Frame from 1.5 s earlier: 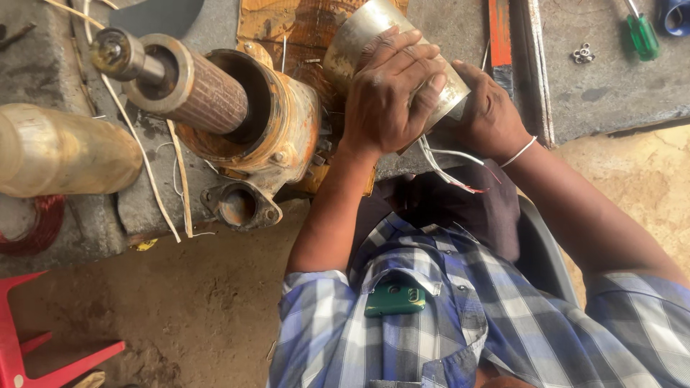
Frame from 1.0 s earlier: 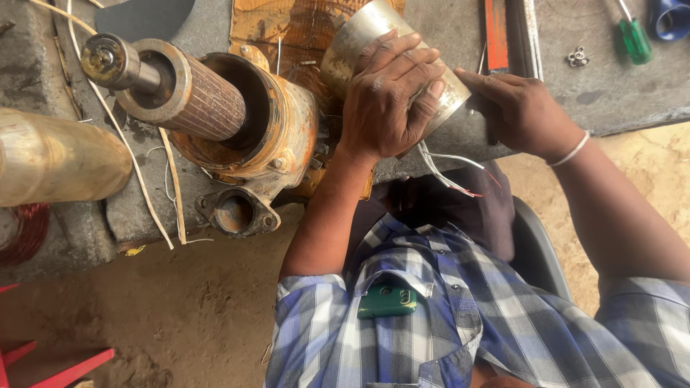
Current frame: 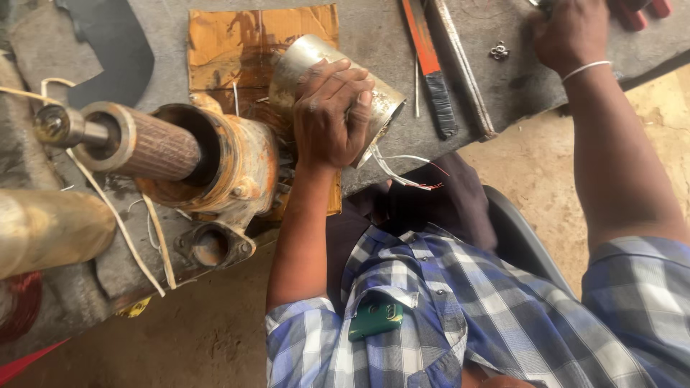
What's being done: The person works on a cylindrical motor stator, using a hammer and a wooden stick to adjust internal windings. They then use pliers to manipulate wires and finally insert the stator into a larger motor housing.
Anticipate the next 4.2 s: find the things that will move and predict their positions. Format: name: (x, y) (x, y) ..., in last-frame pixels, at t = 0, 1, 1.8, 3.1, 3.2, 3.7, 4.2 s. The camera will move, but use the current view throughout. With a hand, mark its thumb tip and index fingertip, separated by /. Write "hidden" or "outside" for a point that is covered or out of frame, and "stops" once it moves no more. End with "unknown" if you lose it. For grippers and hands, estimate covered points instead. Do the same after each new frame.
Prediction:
green-handled screwdriver: (542, 4) (454, 63) (455, 61) (442, 59) (464, 57) (444, 57) (442, 54)
left hand: (364, 91)/(370, 82) (379, 57)/(366, 57) (379, 48)/(366, 54) (378, 43)/(367, 47) (377, 42)/(366, 48) (377, 40)/(367, 47) (377, 40)/(366, 39)
right hand: (536, 11)/(554, 3) (459, 50)/(461, 52) (448, 50)/(449, 49) (439, 41)/(432, 45) (439, 45)/(434, 48) (428, 43)/(436, 40) (434, 39)/(434, 37)

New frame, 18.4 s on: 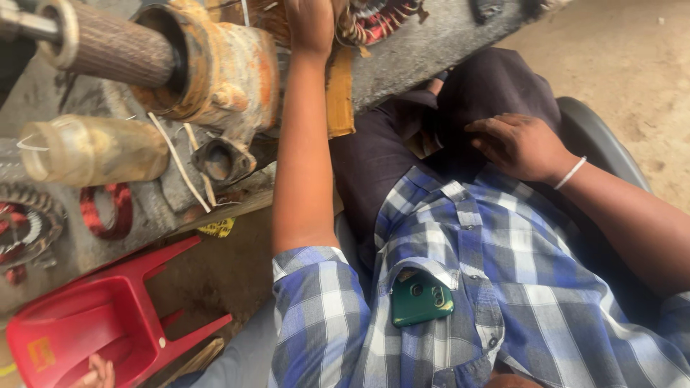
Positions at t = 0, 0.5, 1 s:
right hand: (478, 147)/(471, 129) (484, 129)/(481, 111) outside

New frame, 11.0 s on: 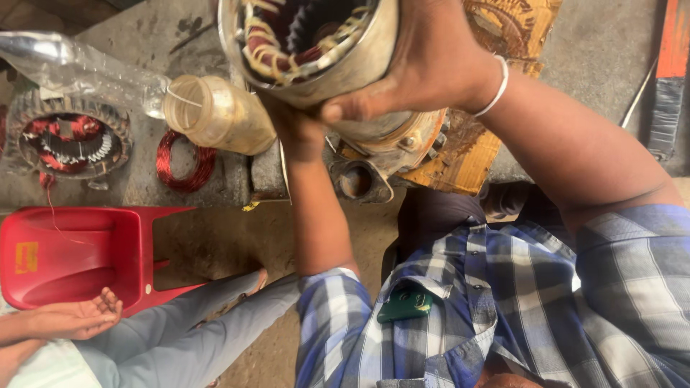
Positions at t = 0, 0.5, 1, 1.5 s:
cylindrical metal motor stator with wire leads: (321, 52) (317, 31) (303, 42) (314, 42)
left hand: (314, 106)/(271, 43) (356, 128)/(270, 65) (337, 136)/(247, 82) (342, 130)/(237, 73)
right hand: (342, 116)/outside (359, 101)/outside unknown

